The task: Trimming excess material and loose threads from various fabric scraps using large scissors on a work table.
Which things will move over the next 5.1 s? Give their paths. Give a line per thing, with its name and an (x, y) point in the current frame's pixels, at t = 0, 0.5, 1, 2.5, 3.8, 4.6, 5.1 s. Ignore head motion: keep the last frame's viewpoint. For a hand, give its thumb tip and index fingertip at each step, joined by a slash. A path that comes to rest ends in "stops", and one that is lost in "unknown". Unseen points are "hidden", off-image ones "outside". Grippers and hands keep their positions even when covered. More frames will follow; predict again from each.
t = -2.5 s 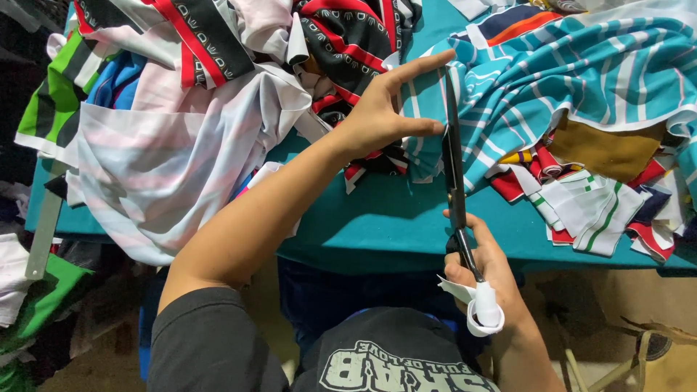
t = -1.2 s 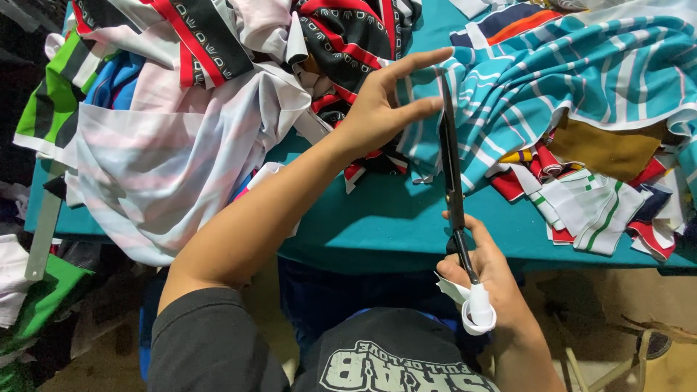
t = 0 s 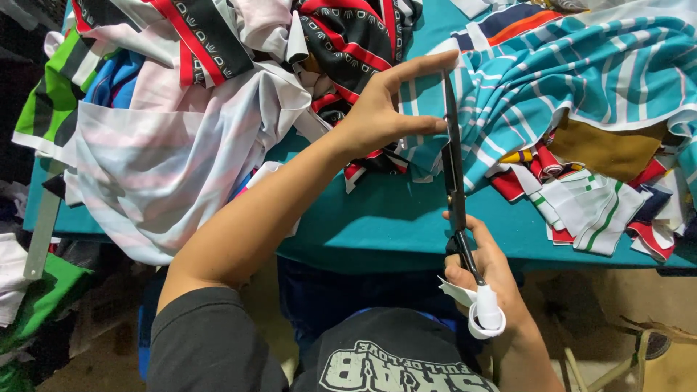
large black tailor scissors: (456, 196) (455, 196) (454, 193) (448, 169) (438, 153) (454, 128) (533, 76)
turquoise fabric strip with white stripes: (423, 115) (421, 120) (425, 115) (423, 119) (418, 115) (427, 126) (426, 130)
left hand: (444, 125)/(452, 56) (438, 105)/(446, 48) (447, 121)/(446, 45) (429, 84)/(440, 90) (423, 80)/(445, 79) (445, 86)/(451, 96) (442, 106)/(439, 104)
right hand: (445, 267)/(442, 216) (441, 267)/(443, 216) (446, 267)/(443, 211) (439, 253)/(429, 198) (415, 224)/(420, 185) (443, 199)/(446, 158) (552, 140)/(563, 78)

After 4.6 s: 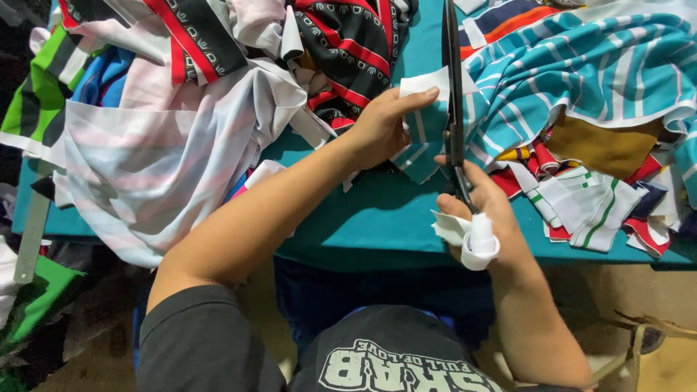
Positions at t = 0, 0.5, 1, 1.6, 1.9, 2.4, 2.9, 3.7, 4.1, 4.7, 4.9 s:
large black tailor scissors: (455, 128) (533, 76) (533, 86) stops
turquoise fabric strip with white stripes: (425, 125) (423, 128) (425, 134) (429, 168) (429, 168) (429, 168) (447, 124) (443, 151) (440, 167) (465, 99) (488, 86)
left hand: (444, 85)/(449, 94) (440, 105)/(437, 103) (447, 117)/(439, 121) (485, 174)/(506, 158) (584, 262)/(568, 239) (534, 236)/(527, 235) (488, 58)/(480, 56) (485, 112)/(465, 128) (501, 175)/(556, 87) (484, 102)/(487, 42) (464, 118)/(480, 63)
right hand: (441, 198)/(444, 157) (550, 138)/(560, 76) (594, 173)/(585, 136) (490, 33)/(496, 14) (457, 27)/(471, 21) (459, 28)/(471, 18) (490, 99)/(483, 19) (450, 73)/(453, 61) (450, 84)/(456, 67) (536, 23)/(523, 29) (605, 7)/(587, 9)

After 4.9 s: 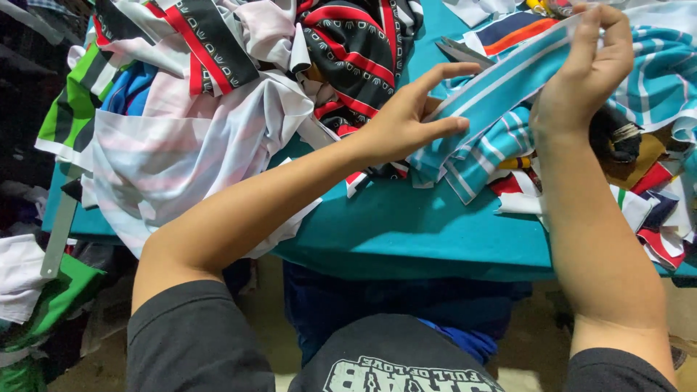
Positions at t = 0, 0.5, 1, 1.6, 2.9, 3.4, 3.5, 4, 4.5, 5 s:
turquoise fabric strip with white stripes: (485, 96) (431, 118) (419, 107) (431, 118) (416, 110) (394, 85) (398, 83) (430, 81) (438, 115) (421, 86)
left hand: (460, 126)/(476, 73) (428, 101)/(448, 91) (403, 69)/(423, 47) (432, 100)/(428, 79) (393, 72)/(403, 61) (323, 22)/(341, 30) (321, 18)/(340, 26) (375, 43)/(365, 4) (422, 113)/(419, 107) (394, 59)/(387, 59)
right hand: (597, 18)/(581, 20) (465, 70)/(516, 7) (414, 119)/(408, 100) (440, 111)/(423, 91) (412, 124)/(413, 113) (432, 124)/(437, 98) (438, 117)/(434, 105) (470, 69)/(470, 90) (435, 116)/(428, 108) (443, 93)/(445, 87)

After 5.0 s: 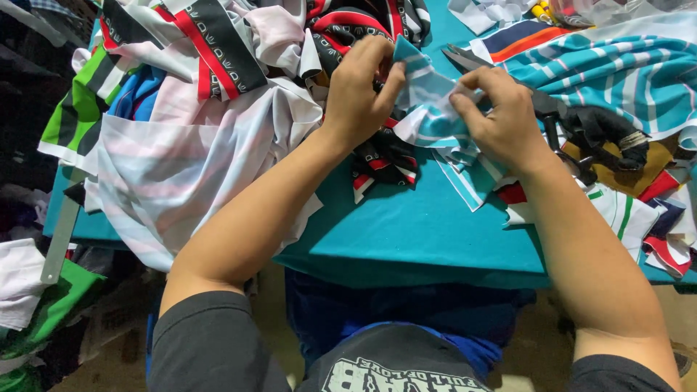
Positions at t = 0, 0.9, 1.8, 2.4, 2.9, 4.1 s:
turquoise fabric strip with white stripes: (430, 93) (439, 97) (415, 113) (415, 108) (438, 102) (434, 111)
left hand: (404, 65)/(398, 65) (424, 96)/(428, 84) (425, 85)/(416, 80) (426, 91)/(417, 81) (422, 106)/(431, 88) (446, 123)/(439, 104)
right hand: (452, 99)/(454, 94) (458, 88)/(454, 82) (394, 176)/(389, 169) (403, 170)/(395, 156) (466, 80)/(472, 64) (446, 94)/(436, 94)

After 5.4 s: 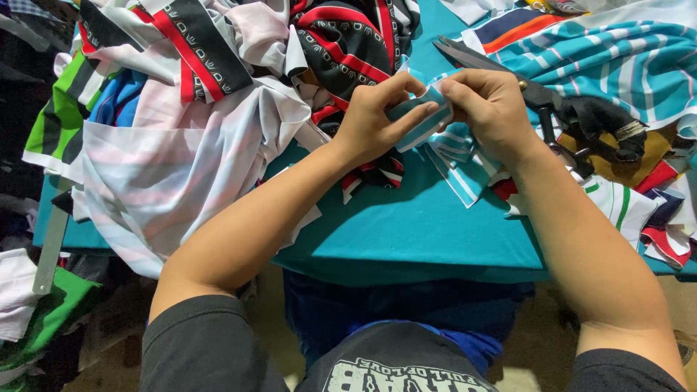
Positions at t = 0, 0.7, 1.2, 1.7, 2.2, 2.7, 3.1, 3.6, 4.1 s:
turquoise fabric strip with white stripes: (423, 114) (424, 115) (477, 69) (531, 76) (488, 145) stops
left hand: (433, 112)/(427, 98) (435, 114)/(430, 83) (430, 108)/(432, 86) (426, 124)/(427, 113) (385, 157)/(396, 126) unknown
right hand: (442, 87)/(429, 100) (434, 102)/(427, 107) (551, 9)/(545, 28) (667, 21)/(665, 25) (564, 116)/(556, 119) (548, 121)/(541, 125) (548, 120)/(541, 122) (544, 123)/(535, 125) (555, 123)/(546, 125)

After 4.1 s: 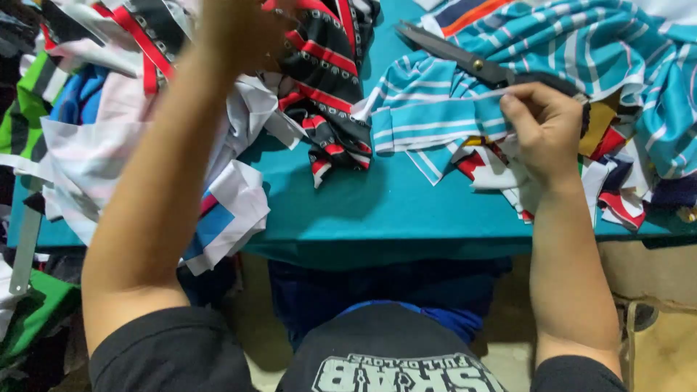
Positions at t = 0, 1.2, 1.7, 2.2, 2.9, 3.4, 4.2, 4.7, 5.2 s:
turquoise fabric strip with white stripes: (444, 122) (435, 140) (424, 150) (426, 149) (426, 137) (405, 151) (357, 163) (372, 175) (394, 178)
left hand: (345, 65)/(347, 58) (344, 175)/(343, 157) (342, 182)/(337, 192) (335, 164)/(331, 172) (335, 164)/(321, 143) (338, 167)/(326, 150) (346, 171)/(328, 151) (359, 184)/(369, 162) (359, 176)/(366, 172)
right hand: (506, 99)/(499, 101) (538, 90)/(531, 94) (503, 112)/(496, 119) (519, 101)/(511, 110) (523, 92)/(519, 94) (459, 107)/(458, 108) (347, 171)/(332, 165) (374, 186)/(370, 176) (422, 185)/(416, 173)

